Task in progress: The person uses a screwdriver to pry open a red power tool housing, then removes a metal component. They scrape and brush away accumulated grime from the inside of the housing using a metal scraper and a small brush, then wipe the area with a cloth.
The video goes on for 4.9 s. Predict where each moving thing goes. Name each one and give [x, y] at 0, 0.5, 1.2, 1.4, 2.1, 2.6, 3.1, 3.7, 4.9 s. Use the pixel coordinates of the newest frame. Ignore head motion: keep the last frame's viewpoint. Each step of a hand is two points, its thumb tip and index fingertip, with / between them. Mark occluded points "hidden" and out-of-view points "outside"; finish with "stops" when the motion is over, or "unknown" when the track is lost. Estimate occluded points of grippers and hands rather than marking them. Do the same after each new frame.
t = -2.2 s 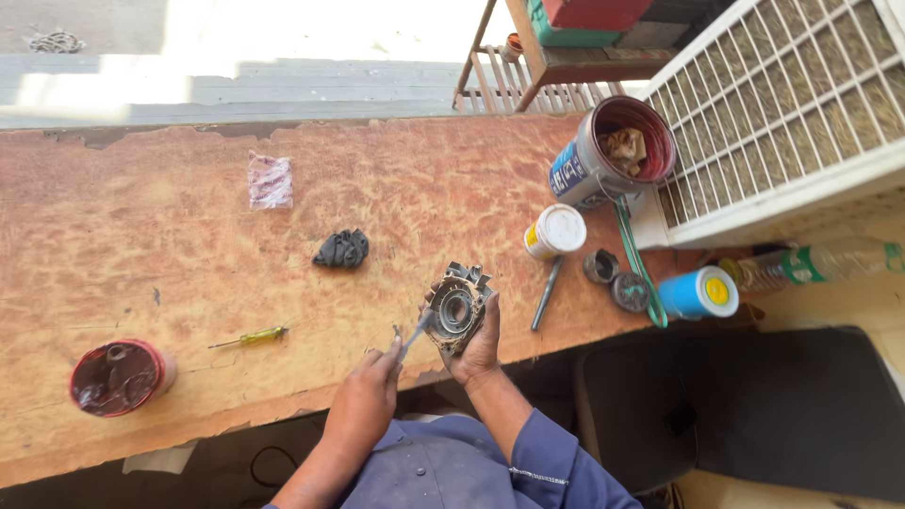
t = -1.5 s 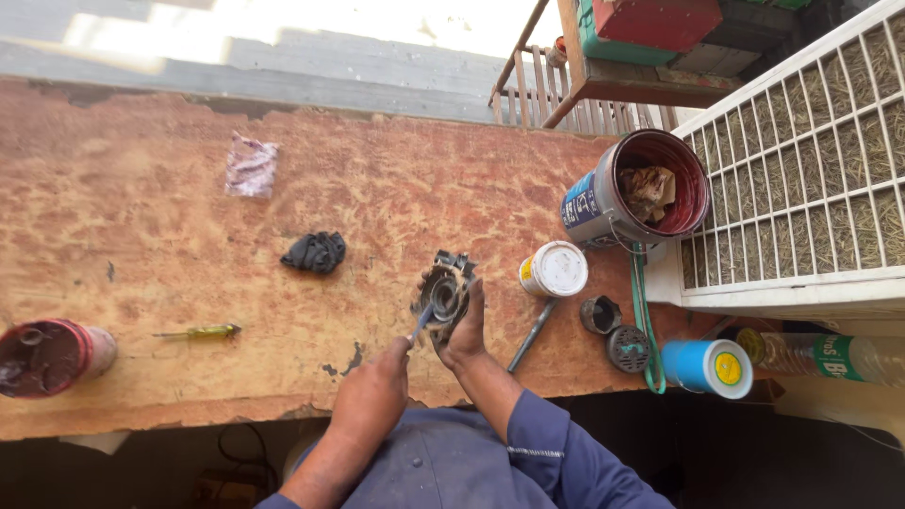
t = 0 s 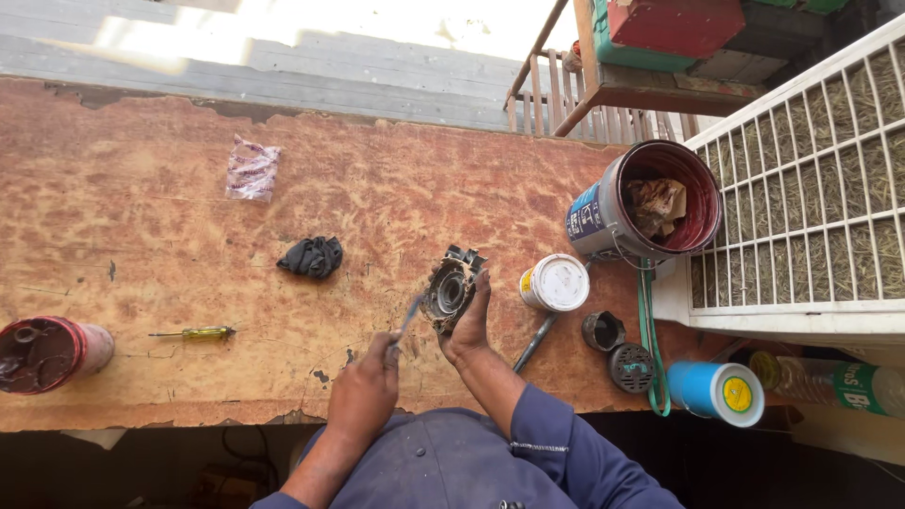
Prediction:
grimy dark metal tool housing: [451, 290] [451, 291] [443, 296] [441, 296] [444, 298] [439, 302] [433, 303] [430, 302] [439, 292]
blue toothbrush: [402, 331] [417, 344] [401, 340] [391, 336] [383, 347] [379, 332] [397, 338] stops
left hand: [395, 356]/[393, 342] [410, 361]/[410, 349] [393, 353]/[393, 345] [388, 358]/[391, 357] [375, 366]/[374, 359] [369, 330]/[357, 326] [382, 335]/[369, 331] [380, 331]/[369, 326] [391, 348]/[376, 350]
right hand: [488, 273]/[448, 267] [498, 265]/[444, 259] [485, 271]/[433, 273] [484, 271]/[431, 273] [491, 264]/[437, 264] [486, 265]/[416, 271] [476, 271]/[412, 273] [476, 271]/[413, 276] [472, 285]/[436, 269]

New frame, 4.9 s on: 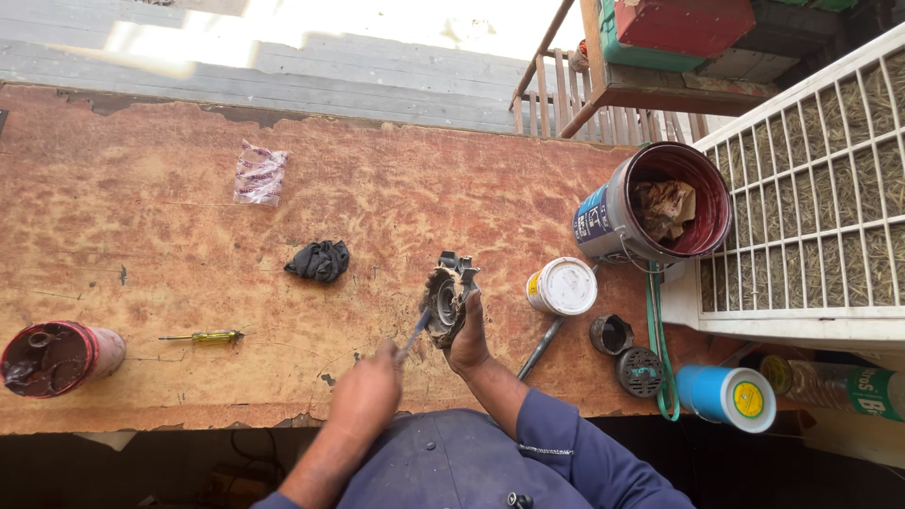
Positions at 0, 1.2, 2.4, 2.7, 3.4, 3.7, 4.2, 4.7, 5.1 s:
grimy dark metal tool housing: [447, 298] [444, 303] [443, 299] [415, 266] [421, 244] [398, 305] [447, 246] [400, 248] [406, 309]
blue toothbrush: [409, 342] [410, 328] [369, 343] [324, 364] [312, 387] [324, 390] [327, 385] stops
left hand: [398, 353]/[384, 356] [405, 340]/[394, 342] [362, 354]/[359, 366] [316, 368]/[319, 382] [300, 395]/[304, 410] [309, 398]/[311, 411] [314, 394]/[316, 407] stops
right hand: [479, 291]/[443, 275] [481, 280]/[437, 283] [454, 267]/[429, 278] [394, 296]/[425, 246] [408, 284]/[419, 241] [395, 339]/[391, 299] [417, 294]/[434, 262] [392, 285]/[393, 241] [386, 344]/[388, 302]

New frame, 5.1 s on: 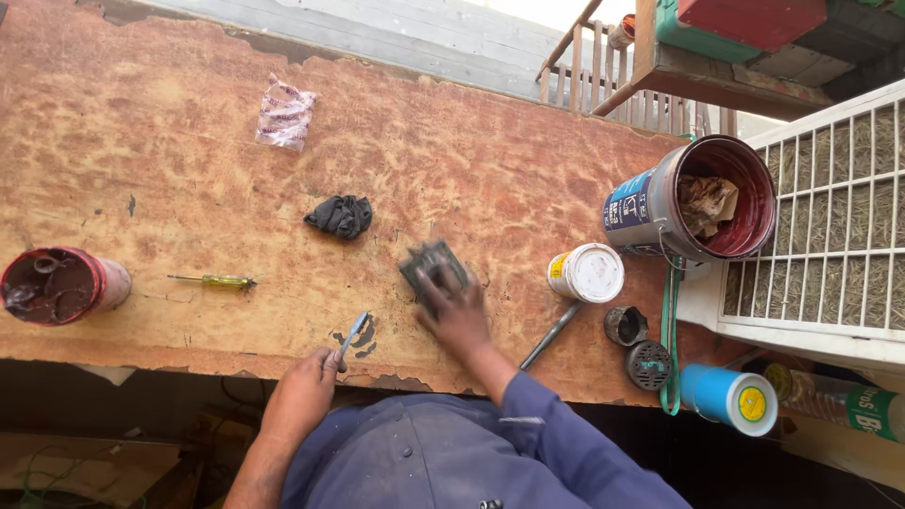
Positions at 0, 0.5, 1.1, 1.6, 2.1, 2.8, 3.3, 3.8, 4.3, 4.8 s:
grimy dark metal tool housing: [434, 274] [427, 281] [419, 314] [379, 346] [407, 320] [449, 305] [441, 305] [441, 302] [430, 307] [425, 311]
blue toothbrush: [345, 345] [328, 346] [277, 338] [280, 325] [368, 321] [370, 341] [293, 355] stops
small yellow-handled screwdriver: [216, 280] [216, 280] [216, 280] [216, 280] [216, 280] [216, 280] [238, 283] [329, 292] [398, 287] [399, 301]
left hand: [336, 354]/[335, 366] [319, 352]/[320, 363] [270, 349]/[263, 348] [269, 334]/[268, 323] [328, 352]/[352, 324] [354, 359]/[359, 341] [227, 275]/[164, 286] [327, 317]/[329, 300] [386, 308]/[406, 294] [393, 330]/[397, 312]
right hand: [409, 307]/[416, 265] [410, 320]/[461, 255] [473, 308]/[421, 277] [443, 335]/[378, 302] [446, 311]/[407, 289] [490, 297]/[443, 278] [483, 280]/[432, 275] [480, 277]/[435, 272] [460, 276]/[419, 286] [455, 280]/[420, 284]

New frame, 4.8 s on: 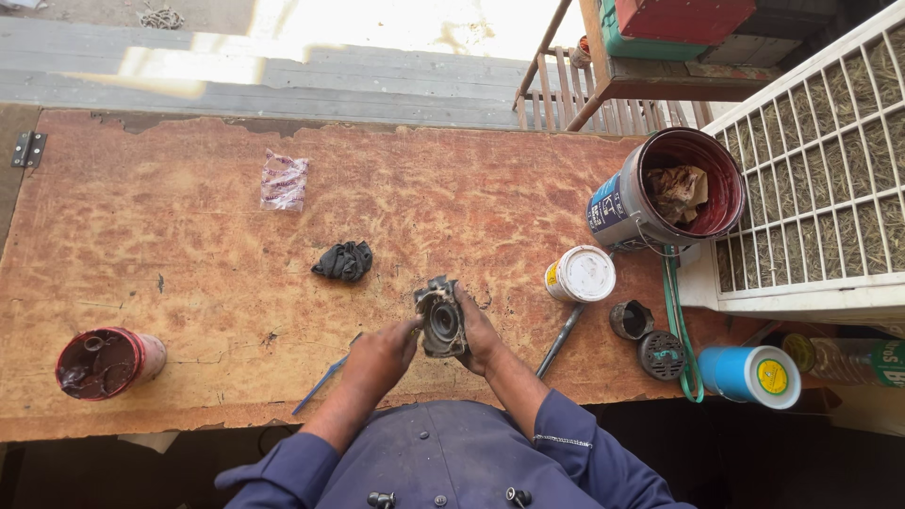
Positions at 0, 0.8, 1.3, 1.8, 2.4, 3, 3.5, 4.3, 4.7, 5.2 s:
small yellow-handled screwdriver: [419, 320] [424, 346] [417, 326] [420, 329] [422, 348] [423, 348] [432, 351] [414, 340] [420, 342] [409, 336]
left hand: [416, 340]/[417, 324] [423, 354]/[425, 339] [411, 344]/[416, 329] [413, 343]/[418, 323] [420, 359]/[423, 341] [417, 358]/[422, 341] [428, 362]/[435, 344] [410, 353]/[416, 336] [425, 352]/[432, 341] [388, 355]/[407, 328]
right hand: [463, 284]/[433, 295] [479, 293]/[436, 290] [479, 297]/[433, 297] [475, 293]/[434, 286] [470, 291]/[433, 284] [473, 299]/[435, 288] [473, 297]/[435, 288] [463, 302]/[434, 288] [469, 302]/[433, 288] [459, 289]/[421, 293]

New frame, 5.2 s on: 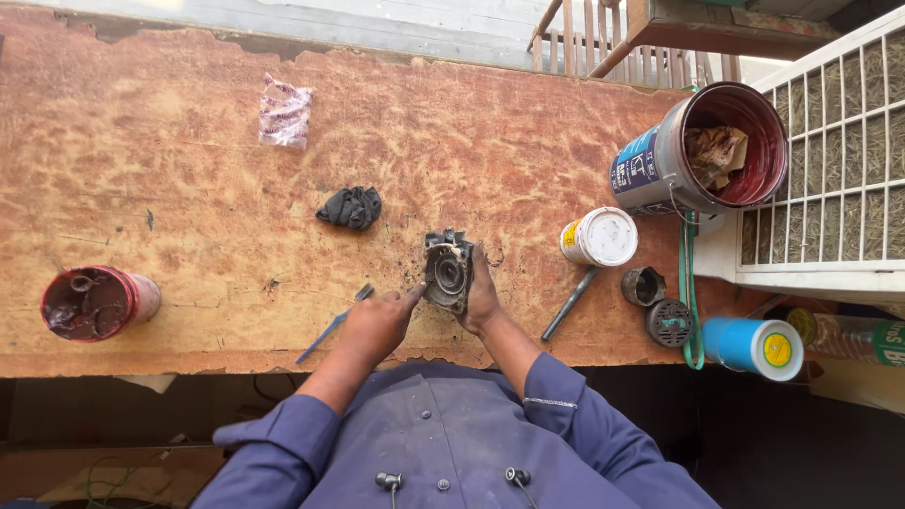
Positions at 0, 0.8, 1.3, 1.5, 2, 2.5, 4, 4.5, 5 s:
grimy dark metal tool housing: [448, 271] [456, 287] [433, 258] [430, 257] [426, 267] [536, 320] [476, 294] [469, 292] [477, 285]
small yellow-handled screwdriver: [420, 288] [398, 286] [343, 290] [327, 287] [284, 297] [294, 267] [448, 314] [445, 307] [453, 322]
left hand: [399, 307]/[420, 280] [403, 298]/[402, 271] [350, 296]/[344, 273] [329, 301]/[326, 278] [281, 312]/[285, 288] [292, 302]/[310, 292] [446, 328]/[448, 312] [441, 320]/[444, 303] [445, 335]/[449, 318]
right hand: [479, 243]/[436, 245] [458, 258]/[453, 267] [419, 289]/[423, 245] [421, 292]/[424, 248] [418, 294]/[442, 248] [618, 372]/[548, 262] [496, 280]/[461, 269] [498, 274]/[459, 267] [507, 280]/[465, 256]

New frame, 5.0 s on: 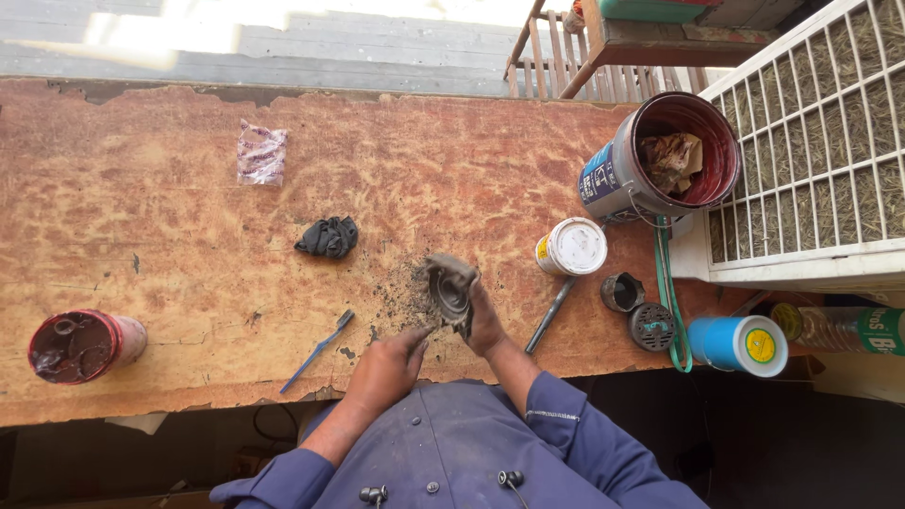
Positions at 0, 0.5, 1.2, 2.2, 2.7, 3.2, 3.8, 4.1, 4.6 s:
small yellow-handled screwdriver: [430, 328] [415, 303] [419, 332] [412, 327] [394, 303] [411, 296] [424, 320] [425, 324] [425, 314]
left hand: [423, 341]/[427, 324] [411, 323]/[414, 306] [426, 338]/[431, 323] [417, 333]/[419, 318] [404, 309]/[407, 306] [405, 326]/[409, 294] [422, 337]/[430, 318] [420, 336]/[426, 321] [417, 332]/[425, 310]
right hand: [476, 281]/[438, 263] [459, 280]/[429, 274] [463, 286]/[436, 268] [477, 275]/[443, 256] [480, 269]/[448, 259] [467, 288]/[440, 253] [452, 302]/[427, 269] [450, 302]/[426, 268] [457, 292]/[432, 261]

